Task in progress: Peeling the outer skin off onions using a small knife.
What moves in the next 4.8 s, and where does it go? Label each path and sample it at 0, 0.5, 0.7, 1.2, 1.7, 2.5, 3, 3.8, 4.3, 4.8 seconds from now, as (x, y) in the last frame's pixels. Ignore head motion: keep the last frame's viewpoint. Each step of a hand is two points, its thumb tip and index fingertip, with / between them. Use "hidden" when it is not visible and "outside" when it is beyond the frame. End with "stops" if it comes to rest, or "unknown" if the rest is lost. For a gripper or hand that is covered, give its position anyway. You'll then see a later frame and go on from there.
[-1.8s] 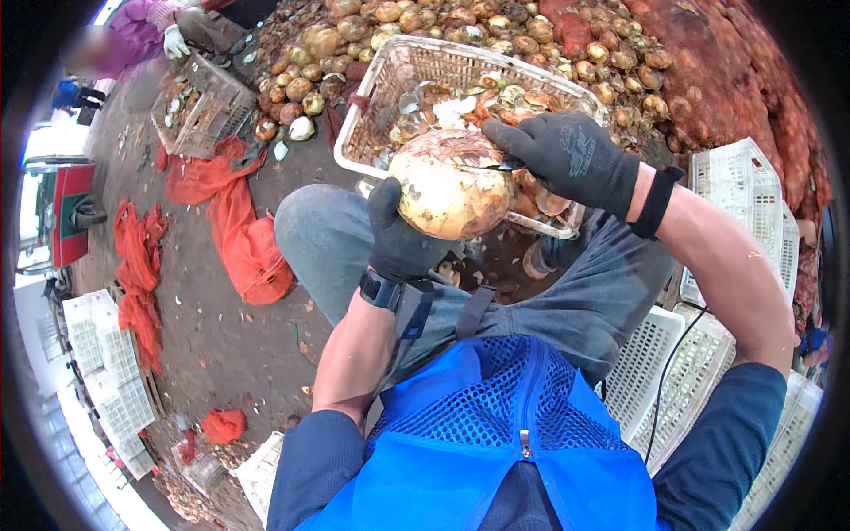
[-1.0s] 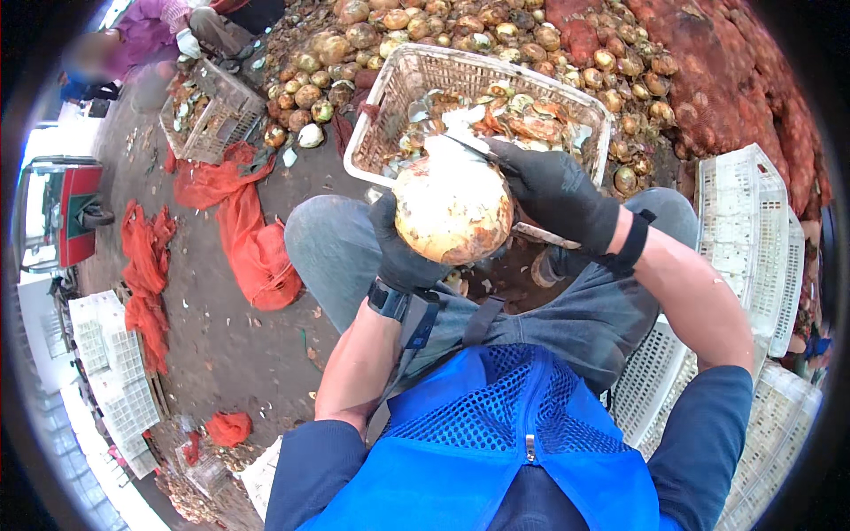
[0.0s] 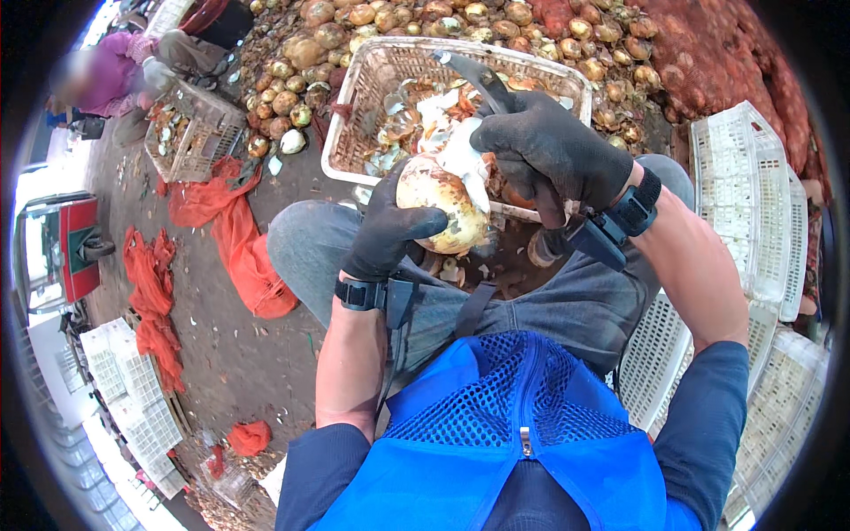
large onion: (444, 204) (449, 192) (438, 197) (488, 192) (459, 190) (439, 196) (430, 200) (422, 231) (430, 228) (424, 220)
small dark knife: (487, 85) (497, 34) (497, 58) (497, 118) (548, 123) (503, 194) (490, 195) (459, 195) (467, 188) (445, 178)
left hand: (442, 213)/(444, 157) (476, 211)/(436, 158) (468, 213)/(431, 167) (489, 260)/(439, 124) (399, 192)/(434, 159) (458, 230)/(414, 155) (449, 229)/(403, 160) (364, 217)/(408, 176) (385, 218)/(425, 182) (382, 198)/(420, 181)
right hand: (480, 130)/(490, 152) (477, 96)/(486, 102) (476, 9)/(486, 24) (488, 155)/(464, 122) (522, 164)/(500, 146) (529, 216)/(512, 200) (514, 211)/(498, 194) (486, 180)/(466, 166) (492, 178)/(460, 158) (471, 179)/(439, 160)

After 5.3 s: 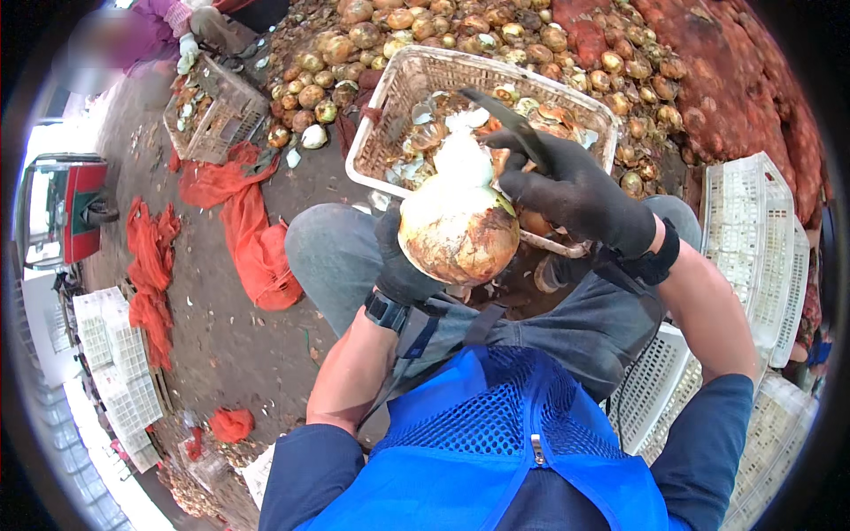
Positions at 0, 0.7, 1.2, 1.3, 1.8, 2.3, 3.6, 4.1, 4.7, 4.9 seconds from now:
large onion: (458, 228) (471, 225) (459, 205) (456, 196) (479, 211) (451, 199) (437, 186) (432, 187) (414, 201) (416, 201)
small dark knife: (518, 129) (516, 126) (562, 64) (545, 136) (541, 169) (527, 200) (528, 213) (495, 202) (464, 208) (465, 207)
left hand: (411, 200)/(457, 184) (473, 255)/(459, 176) (476, 229)/(441, 176) (473, 217)/(439, 171) (490, 283)/(457, 157) (477, 240)/(424, 162) (455, 215)/(427, 166) (458, 214)/(408, 162) (440, 221)/(408, 192) (443, 216)/(411, 193)
right hand: (503, 185)/(492, 150) (506, 188)/(515, 198) (533, 92)/(537, 87) (525, 161)/(523, 134) (522, 228)/(514, 188) (538, 233)/(527, 237) (529, 259)/(522, 254) (509, 241)/(508, 227) (480, 230)/(478, 219) (479, 231)/(477, 221)

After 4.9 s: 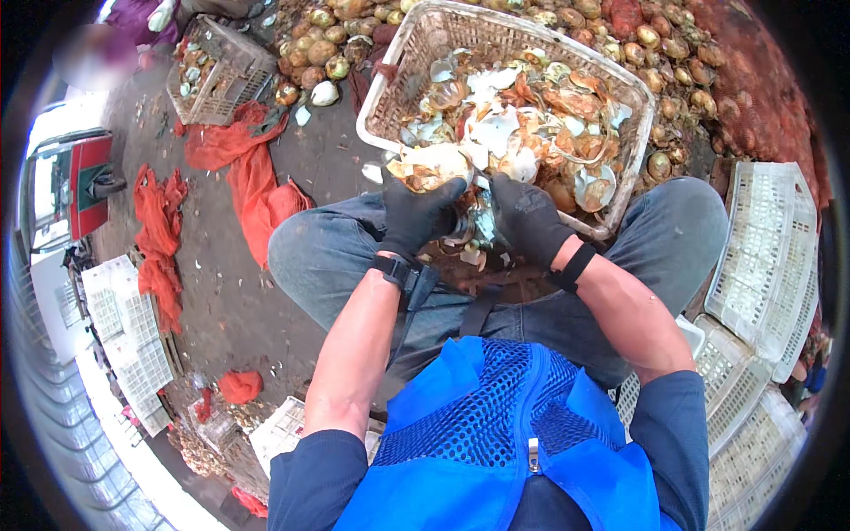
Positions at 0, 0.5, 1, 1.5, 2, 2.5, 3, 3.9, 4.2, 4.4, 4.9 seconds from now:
large onion: (432, 166) (429, 166) (421, 169) (415, 165) (412, 163) (413, 161) (417, 163) (424, 160) (427, 158) stops
small dark knife: (485, 175) (477, 168) (473, 175) (466, 176) (468, 175) (453, 162) (447, 156) (464, 151) (463, 150) (468, 150) (495, 133)
left hand: (460, 185)/(426, 157) (453, 186)/(426, 160) (434, 174)/(439, 159) (401, 157)/(422, 149) (386, 157)/(408, 145) (394, 155)/(420, 144) (405, 155)/(424, 146) (431, 163)/(429, 149) (427, 161)/(429, 151) (436, 165)/(433, 152) (408, 162)/(427, 152)
right hand: (499, 203)/(498, 191) (484, 193)/(488, 191) (481, 198)/(484, 193) (469, 198)/(469, 198) (473, 199)/(476, 195) (467, 187)/(469, 180) (471, 186)/(471, 175) (483, 175)/(485, 165) (469, 174)/(471, 177) (472, 172)/(474, 177) (485, 154)/(486, 161)

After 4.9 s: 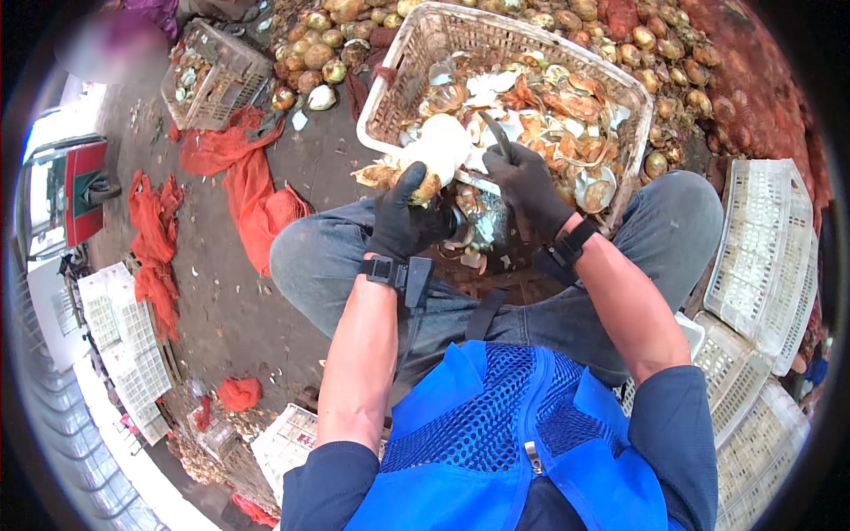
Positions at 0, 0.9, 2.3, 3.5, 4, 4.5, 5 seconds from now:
large onion: (433, 157) (422, 166) (428, 163) (412, 157) stops
small dark knife: (498, 135) (507, 99) (475, 144) (468, 152) (468, 148) (497, 133) (487, 123)
cup-shaped white onion peel: hidden (474, 117) (460, 56) stops
left hand: (412, 165)/(431, 155) (378, 171)/(417, 146) (416, 186)/(418, 153) (373, 169)/(405, 133) (370, 172)/(405, 133) (363, 167)/(405, 129) (369, 167)/(411, 133)
right hand: (489, 156)/(489, 163) (490, 116)/(489, 127) (496, 172)/(493, 162) (477, 181)/(473, 165) (467, 169)/(470, 171) (487, 149)/(481, 162) (460, 169)/(473, 146)

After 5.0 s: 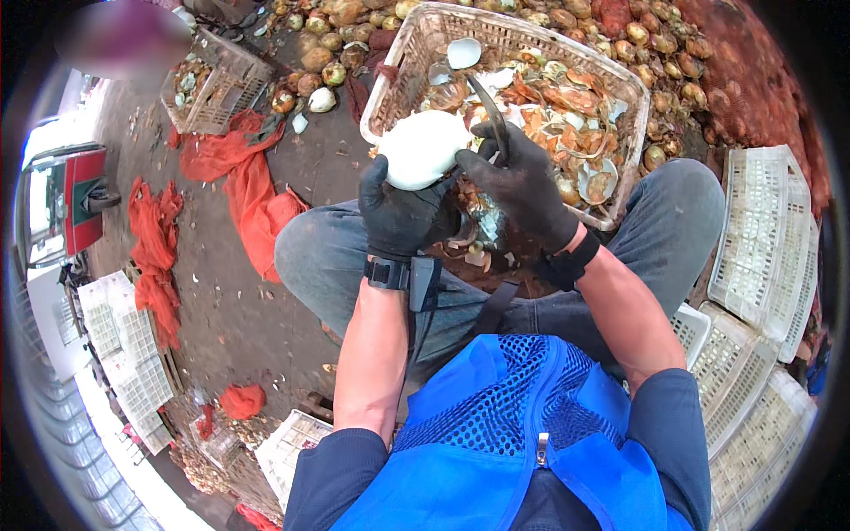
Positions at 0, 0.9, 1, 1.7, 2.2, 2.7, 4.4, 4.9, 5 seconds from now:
large onion: (424, 150) (423, 153) (421, 153) (428, 157) (466, 149) (432, 164) (443, 157) stops
small dark knife: (493, 114) (509, 106) (518, 106) (508, 122) (517, 108) (471, 114) (484, 148) stops
left hand: (377, 158)/(417, 126) (388, 164)/(417, 130) (363, 165)/(404, 128) (370, 166)/(418, 129) (418, 154)/(444, 139) (403, 143)/(434, 133) (397, 145)/(426, 136) stops
right hand: (467, 159)/(479, 137) (492, 134)/(500, 135) (510, 132)/(513, 130) (505, 148)/(496, 158) (515, 117)/(495, 128) (471, 127)/(463, 142) (486, 172)/(486, 170) (481, 174)/(474, 179) (490, 165)/(489, 160)

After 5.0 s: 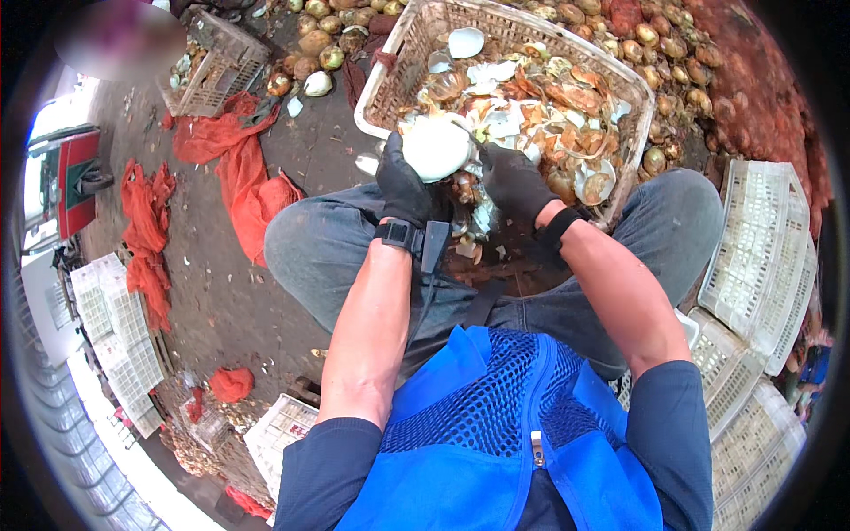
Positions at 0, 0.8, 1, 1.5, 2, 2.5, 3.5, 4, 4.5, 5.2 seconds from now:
small dark knife: (473, 139) (473, 154) (469, 155) (477, 153) (489, 159) (478, 149) (469, 157) (478, 150) (491, 128) (471, 143)
left hand: (392, 133)/(419, 124) (395, 136)/(423, 124) (389, 137)/(412, 128) (391, 139)/(416, 128) (393, 139)/(418, 124) (393, 137)/(418, 123) (447, 145)/(408, 137) (442, 141)/(426, 131) (439, 152)/(397, 130) (441, 140)/(387, 141)
right hand: (484, 160)/(484, 155) (480, 181)/(480, 170) (477, 187)/(476, 167) (477, 184)/(482, 175) (488, 183)/(488, 186) (486, 170)/(486, 168) (478, 186)/(480, 180) (483, 171)/(485, 171) (501, 146)/(499, 140) (473, 158)/(476, 160)

